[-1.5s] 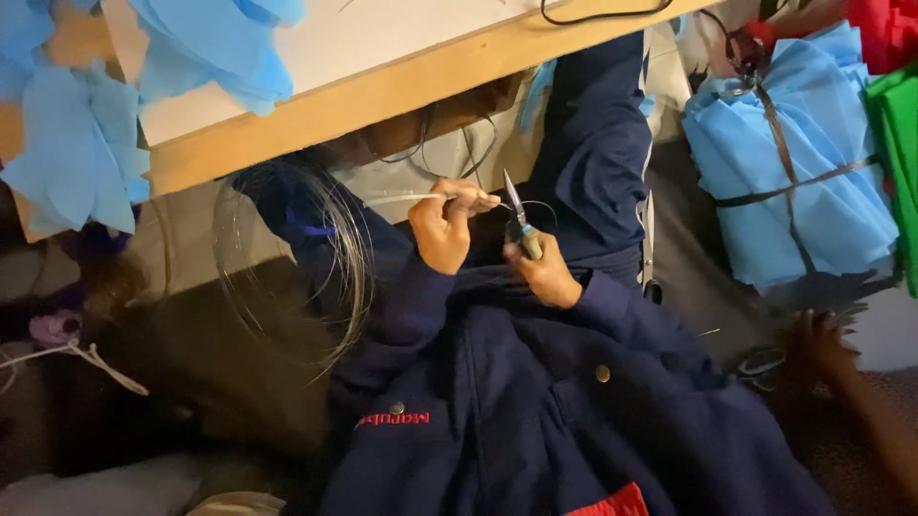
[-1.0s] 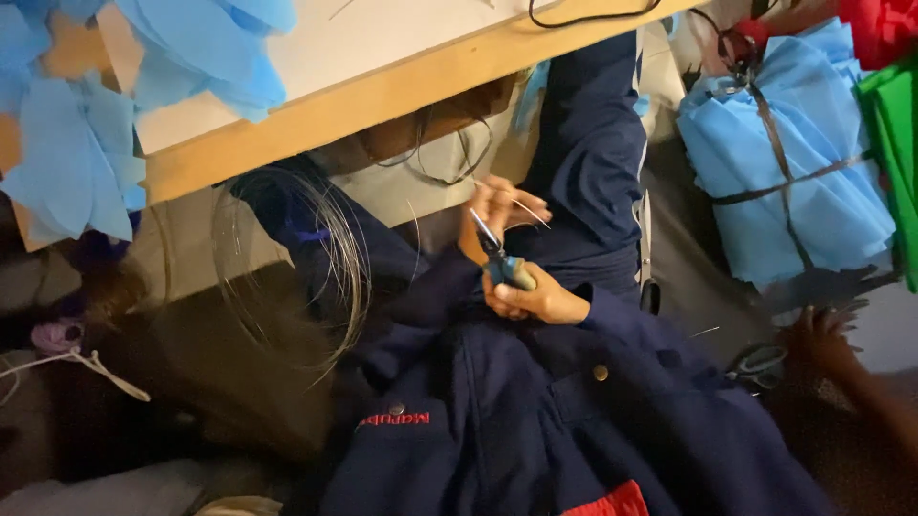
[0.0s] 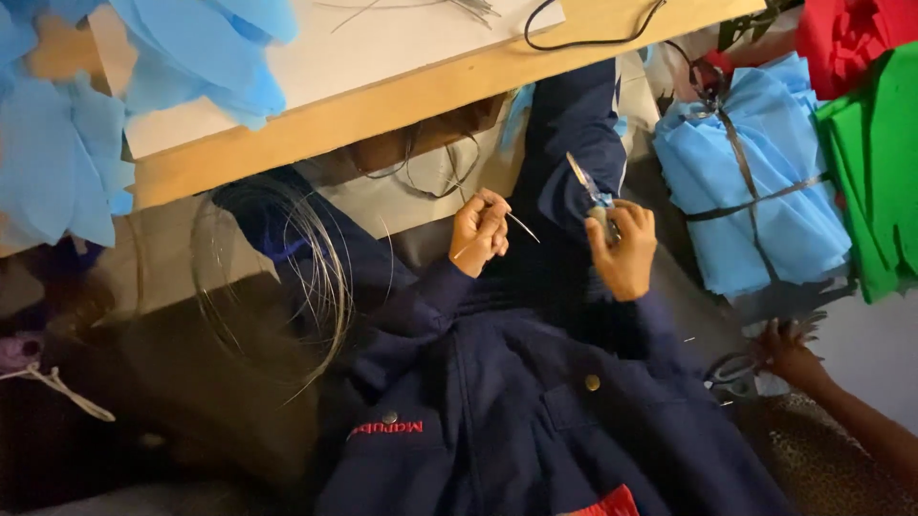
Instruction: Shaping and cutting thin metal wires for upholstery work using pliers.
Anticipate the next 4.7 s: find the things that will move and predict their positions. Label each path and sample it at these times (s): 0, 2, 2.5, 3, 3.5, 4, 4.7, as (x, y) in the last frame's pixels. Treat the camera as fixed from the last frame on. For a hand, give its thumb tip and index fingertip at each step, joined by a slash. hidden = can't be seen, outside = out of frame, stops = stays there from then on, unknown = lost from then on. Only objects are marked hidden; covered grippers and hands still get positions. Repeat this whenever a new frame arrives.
blue-handled needle-nose pliers: (601, 202) (569, 214) stops
short thin wire piece: (498, 211) hidden (468, 211) (493, 184) (538, 153) (529, 134) (492, 178)
left hand: (502, 205)/(505, 208) (495, 200)/(503, 203) (502, 193)/(498, 180) (483, 181)/(494, 180) (512, 192)/(515, 190) (507, 184)/(509, 180) (493, 180)/(494, 178)
right hand: (589, 223)/(599, 222) outside (460, 209)/(460, 211) (491, 178)/(503, 196) (514, 158)/(540, 184) (512, 170)/(515, 142) (494, 191)/(495, 183)

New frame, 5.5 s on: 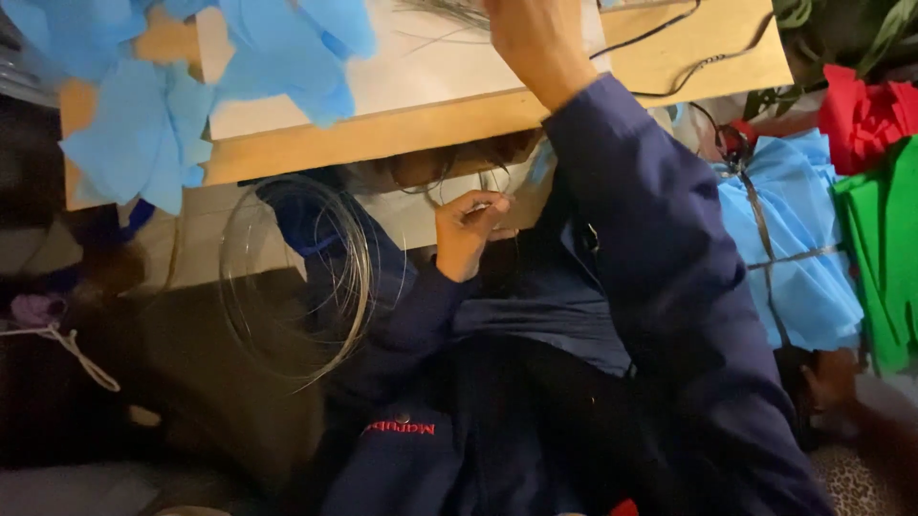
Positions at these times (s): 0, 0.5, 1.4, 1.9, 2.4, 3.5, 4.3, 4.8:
short thin wire piece: (505, 202) (494, 198) (497, 196) (497, 198) (500, 201) (451, 181) (450, 169) (462, 178)
left hand: (507, 197)/(508, 198) (496, 190)/(492, 189) (498, 195)/(494, 191) (493, 196)/(494, 196) (496, 197)/(496, 197) (444, 177)/(450, 180) (416, 148)/(425, 152) (422, 162)/(429, 167)
right hand: (529, 17)/(536, 34) (475, 25)/(483, 30) (497, 207)/(496, 200) (496, 213)/(498, 205) (499, 213)/(501, 205) (500, 239)/(499, 234) (527, 223)/(520, 209) (525, 215)/(523, 206)

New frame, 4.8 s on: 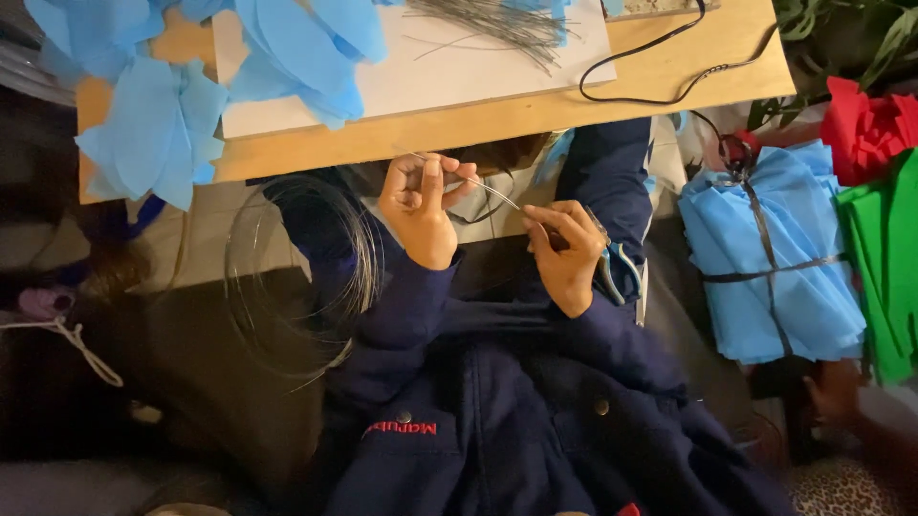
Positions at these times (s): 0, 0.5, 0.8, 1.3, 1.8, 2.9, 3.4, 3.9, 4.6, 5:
blue-handled needle-nose pliers: (610, 249) (610, 249) (610, 249) (610, 249) (610, 249) (610, 249) (614, 245) (624, 256) (545, 246) (549, 241)
short thin wire piece: (468, 178) (461, 188) (459, 192) (440, 186) (440, 188) (501, 220) (463, 231) (464, 231) (459, 241) (460, 243)
left hand: (429, 161)/(436, 167) (442, 174)/(446, 176) (499, 203)/(504, 210) (464, 189)/(470, 193) (474, 195)/(482, 198) (548, 211)/(551, 218) (496, 214)/(500, 220) (492, 212)/(496, 216) (497, 220)/(504, 222) (501, 225)/(506, 228)
right hand: (529, 216)/(528, 207) (524, 225)/(523, 225) (519, 230)/(519, 221) (537, 242)/(525, 224) (535, 239)/(527, 217) (574, 219)/(573, 218) (590, 266)/(617, 259) (602, 271)/(603, 279) (523, 282)/(525, 272) (521, 275)/(524, 270)

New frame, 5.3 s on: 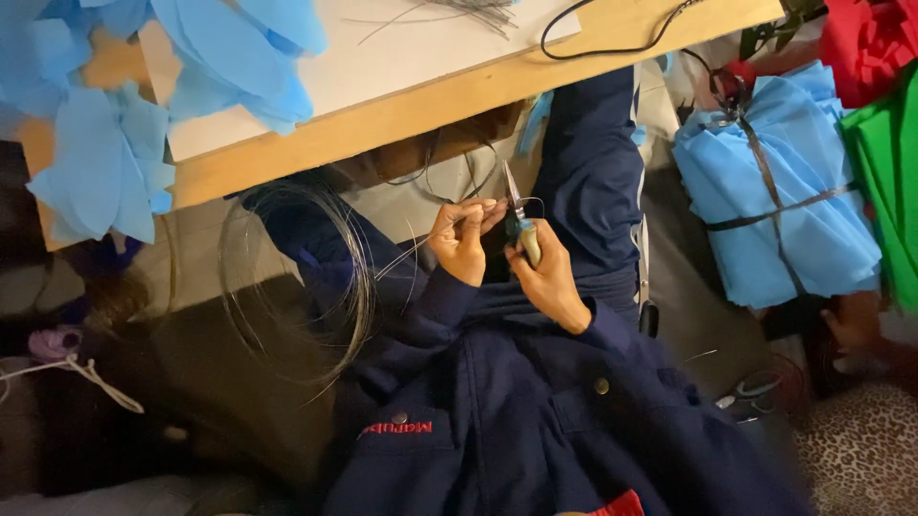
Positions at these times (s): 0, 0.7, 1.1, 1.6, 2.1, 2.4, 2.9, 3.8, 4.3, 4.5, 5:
blue-handled needle-nose pliers: (524, 222) (519, 224) (524, 224) (528, 230) (533, 223) (548, 225) (542, 250) (604, 208) stops
short thin wire piece: (438, 234) (436, 236) (440, 243) (445, 242) (455, 226) (486, 215) (514, 233) (540, 254) (530, 244) (516, 231) hidden
short thin wire piece: hidden hidden hidden hidden hidden (494, 212) (508, 214) (513, 209) (510, 209) hidden hidden
left hand: (479, 209)/(482, 212) (476, 209)/(480, 214) (482, 212)/(486, 216) (488, 213)/(492, 220) (498, 199)/(506, 204) (505, 203)/(504, 210) (526, 230)/(526, 227) (549, 255)/(547, 260) (545, 256)/(545, 262) (541, 246)/(546, 244) (523, 225)/(527, 228)
right hand: (512, 248)/(520, 249) (502, 259)/(507, 255) (508, 250)/(513, 246) (505, 247)/(512, 256) (521, 238)/(531, 252) (531, 237)/(531, 251) (531, 292)/(538, 263) (585, 231)/(605, 224) (523, 228)/(524, 219) (524, 197)/(526, 198) outside

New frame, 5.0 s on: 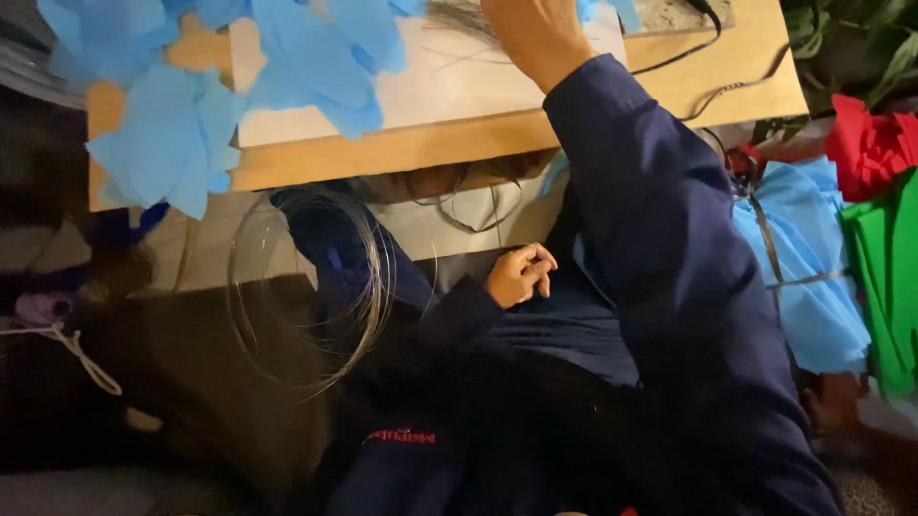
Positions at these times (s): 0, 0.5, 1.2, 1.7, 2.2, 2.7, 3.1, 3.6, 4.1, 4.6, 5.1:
short thin wire piece: hidden hidden (519, 251) (562, 214) (603, 197) (607, 196) (652, 186) (692, 179) (629, 171) (528, 209) (506, 216)
left hand: (549, 263)/(553, 266) (544, 253)/(550, 266) (529, 267)/(534, 273) (545, 242)/(543, 264) (543, 241)/(541, 267) (550, 243)/(546, 268) (552, 241)/(550, 262) (541, 242)/(529, 264) (587, 229)/(579, 227) (515, 208)/(508, 201) (509, 218)/(504, 214)
right hand: (543, 16)/(528, 19) (535, 14)/(537, 16) (539, 243)/(551, 262) (578, 229)/(582, 231) (589, 216)/(585, 227) (592, 214)/(587, 225) (623, 199)/(617, 212) (652, 183)/(645, 195) (604, 190)/(607, 196) (531, 226)/(522, 216) (499, 239)/(501, 229)

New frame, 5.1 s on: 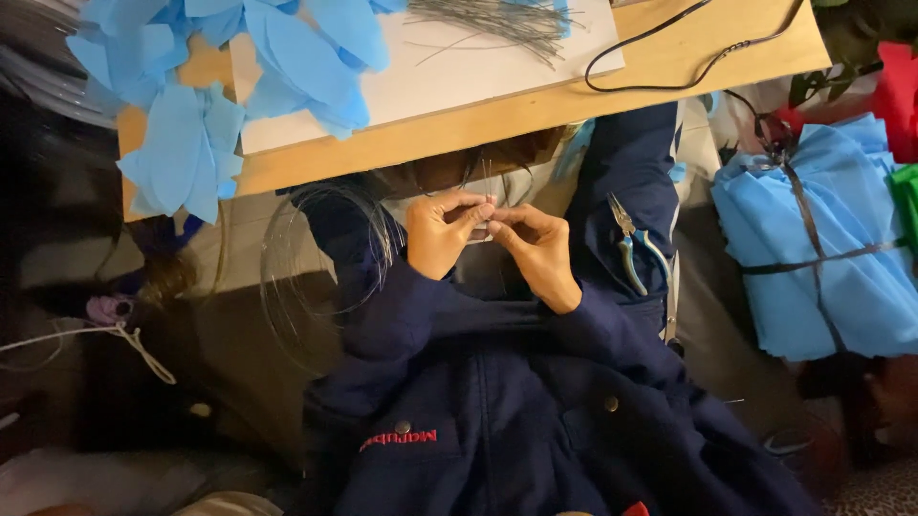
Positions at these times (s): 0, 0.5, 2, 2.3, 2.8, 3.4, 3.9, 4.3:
short thin wire piece: (491, 201) (488, 203) (454, 201) (479, 226) (447, 204) (458, 172) (484, 216) (459, 243)
left hand: (493, 202)/(489, 198) (493, 202)/(491, 204) (462, 200)/(462, 205) (510, 215)/(508, 217) (461, 201)/(463, 206) (474, 171)/(478, 171) (494, 209)/(496, 214) (483, 230)/(484, 235)
right hand: (485, 224)/(488, 214) (486, 227)/(488, 216) (522, 233)/(522, 227) (521, 229)/(514, 224) (523, 246)/(526, 226) (557, 204)/(546, 198) (557, 225)/(551, 220) (621, 252)/(651, 247)

